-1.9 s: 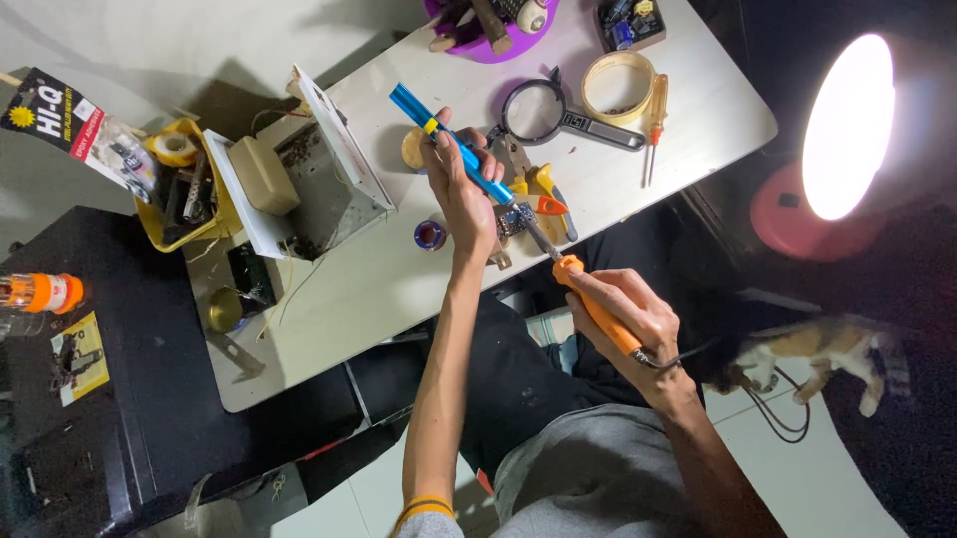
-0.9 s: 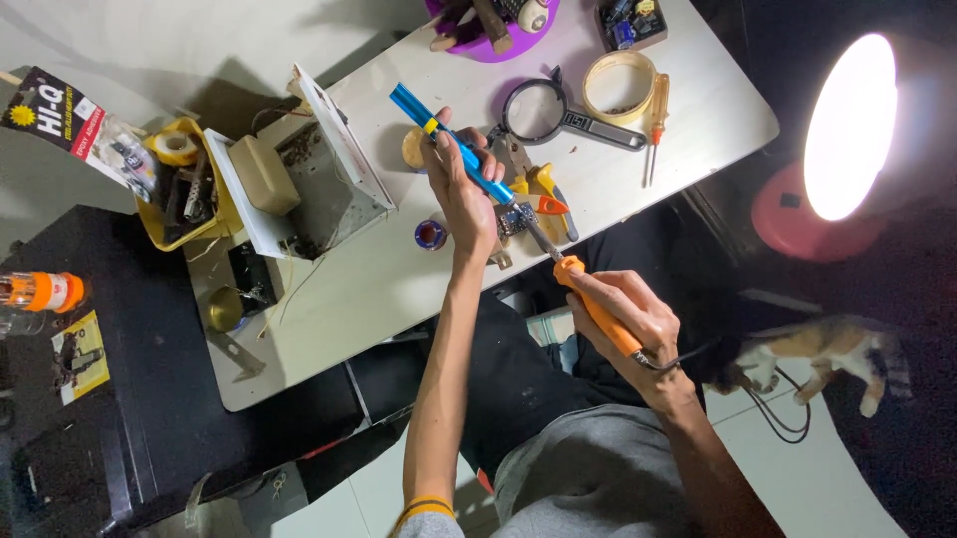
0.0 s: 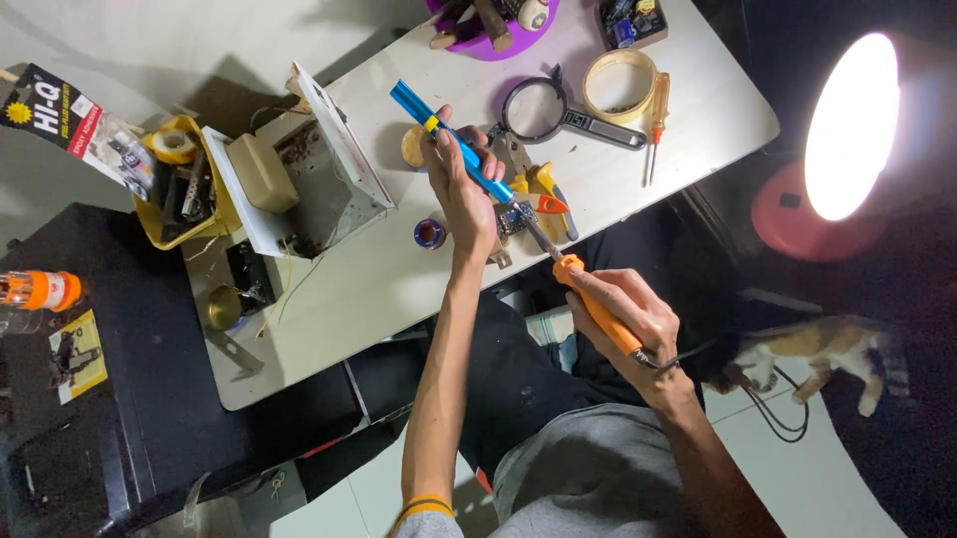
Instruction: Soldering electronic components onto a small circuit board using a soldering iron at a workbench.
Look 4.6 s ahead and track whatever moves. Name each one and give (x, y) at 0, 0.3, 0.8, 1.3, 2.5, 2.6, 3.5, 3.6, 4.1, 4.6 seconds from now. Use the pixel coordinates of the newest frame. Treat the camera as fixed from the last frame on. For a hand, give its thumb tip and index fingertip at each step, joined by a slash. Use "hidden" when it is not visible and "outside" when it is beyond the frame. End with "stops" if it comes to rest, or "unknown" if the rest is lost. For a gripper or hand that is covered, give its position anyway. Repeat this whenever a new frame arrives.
orange soldering iron: (573, 273) (572, 273) (572, 273) (573, 273) (574, 272) (573, 272) (630, 310) (635, 310) (653, 303) (663, 284)
blue desoldering pump: (453, 143) (454, 142) (455, 143) (466, 134) (471, 128) (472, 130) (351, 254) (353, 264) (363, 277) (401, 293)
left hand: (443, 136)/(449, 109) (444, 135)/(450, 109) (444, 135)/(451, 107) (457, 128)/(469, 100) (466, 125)/(488, 114) (466, 127)/(488, 114) (271, 275)/(358, 272) (271, 283)/(361, 282) (302, 301)/(375, 285) (391, 291)/(396, 276)
right hand: (574, 310)/(572, 275) (573, 304)/(572, 270) (572, 305)/(569, 273) (573, 300)/(572, 266) (576, 305)/(574, 267) (574, 306)/(572, 269) (627, 337)/(642, 315) (624, 346)/(646, 321) (643, 341)/(654, 318) (650, 317)/(667, 297)

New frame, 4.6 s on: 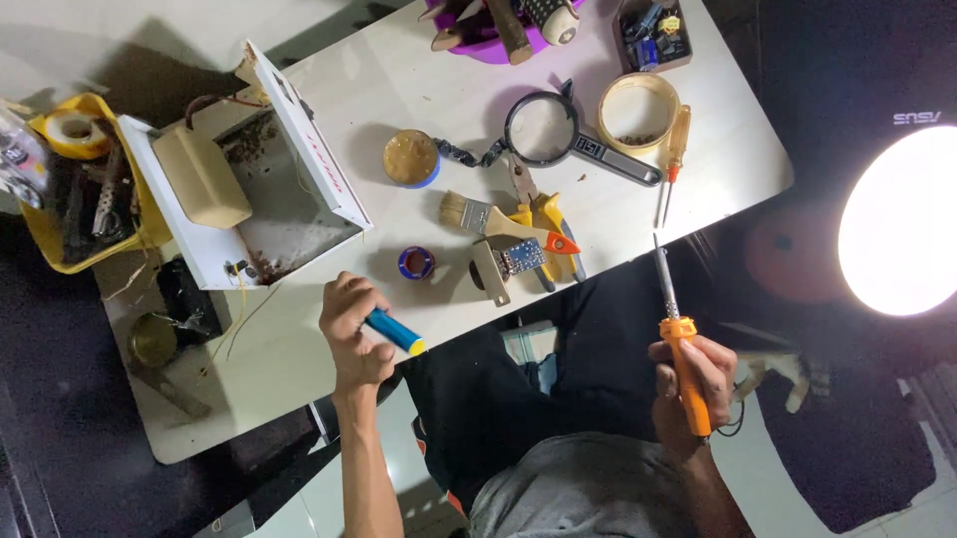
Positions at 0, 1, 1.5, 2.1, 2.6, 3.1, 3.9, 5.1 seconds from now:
orange soldering iron: (679, 333) (677, 328) (663, 341) (609, 354) (607, 348) stops
blue desoldering pump: (383, 324) (365, 300) stops
small blue circuit board on metal bracket: (507, 263) (507, 263) (503, 264) (518, 281) stops
left hand: (390, 349)/(386, 317) (483, 313)/(434, 243) (515, 303)/(477, 244) (515, 307)/(502, 263) stops
right hand: (665, 368)/(683, 348) (663, 353)/(685, 337) (654, 368)/(675, 353) (607, 386)/(620, 364) (607, 379)/(617, 362) (609, 379)/(616, 362) (605, 372)/(611, 362) (603, 381)/(612, 361)

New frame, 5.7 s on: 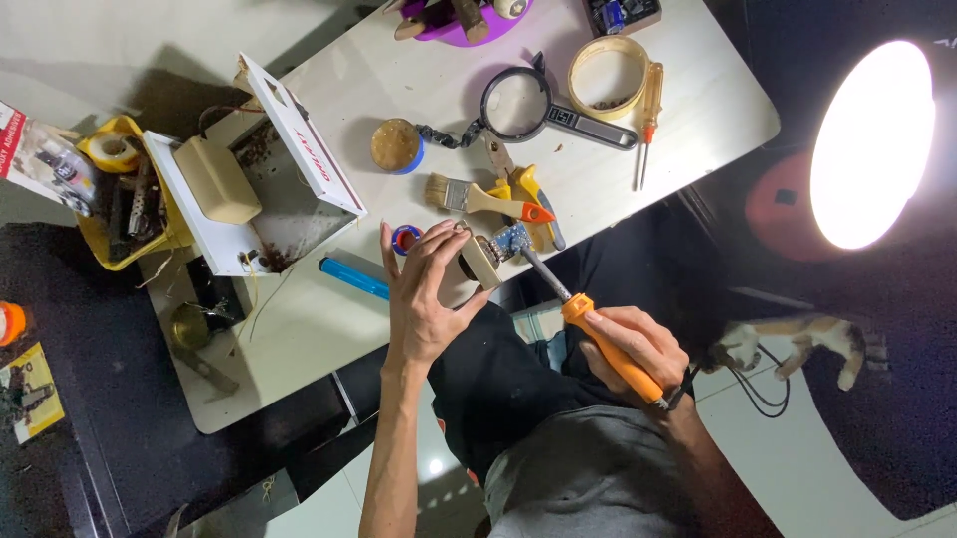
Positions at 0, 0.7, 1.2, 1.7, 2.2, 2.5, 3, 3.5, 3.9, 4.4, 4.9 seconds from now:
orange soldering iron: (580, 312) (599, 317) (630, 320) (594, 319) (583, 311) (590, 304) (595, 299) (583, 306) (584, 310) (581, 318) (599, 319)
left hand: (491, 276)/(466, 232) (489, 276)/(464, 233) (490, 281)/(473, 238) (490, 282)/(473, 237) (492, 280)/(471, 235) (492, 277)/(470, 235) (493, 276)/(469, 234) (494, 276)/(470, 234) (490, 273)/(468, 234) (492, 274)/(454, 216) (383, 249)/(363, 215)
right hand: (585, 345)/(589, 325) (594, 353)/(609, 326) (626, 351)/(645, 329) (593, 354)/(601, 332) (585, 345)/(591, 325) (589, 334)/(596, 317) (594, 331)/(603, 309) (585, 337)/(590, 313) (587, 342)/(593, 319) (584, 350)/(588, 329) (605, 350)/(612, 325)

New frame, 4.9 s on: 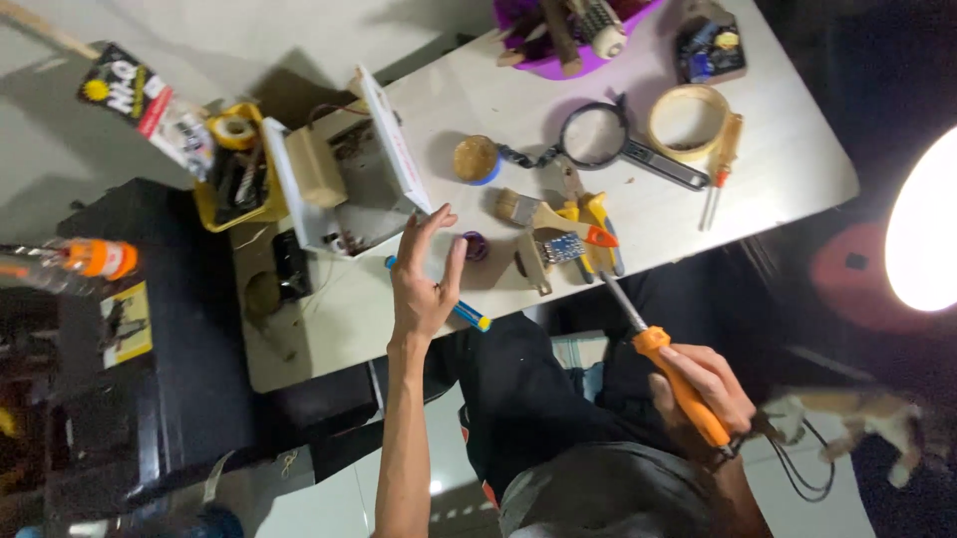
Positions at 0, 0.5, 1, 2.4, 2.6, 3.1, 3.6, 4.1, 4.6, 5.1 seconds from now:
orange soldering iron: (653, 344) (654, 344) (651, 345) (630, 307) (626, 305) (623, 301) stops
small purple solder wire spool: (474, 247) (472, 245) (457, 243) (516, 240) stops
left hand: (461, 243)/(450, 210) (473, 254)/(483, 224) (470, 248)/(464, 221) (549, 233)/(541, 237) stops
right hand: (656, 374)/(666, 351) (656, 372)/(667, 353) (647, 373)/(667, 355) (636, 324)/(640, 310) (630, 321)/(635, 307) stops

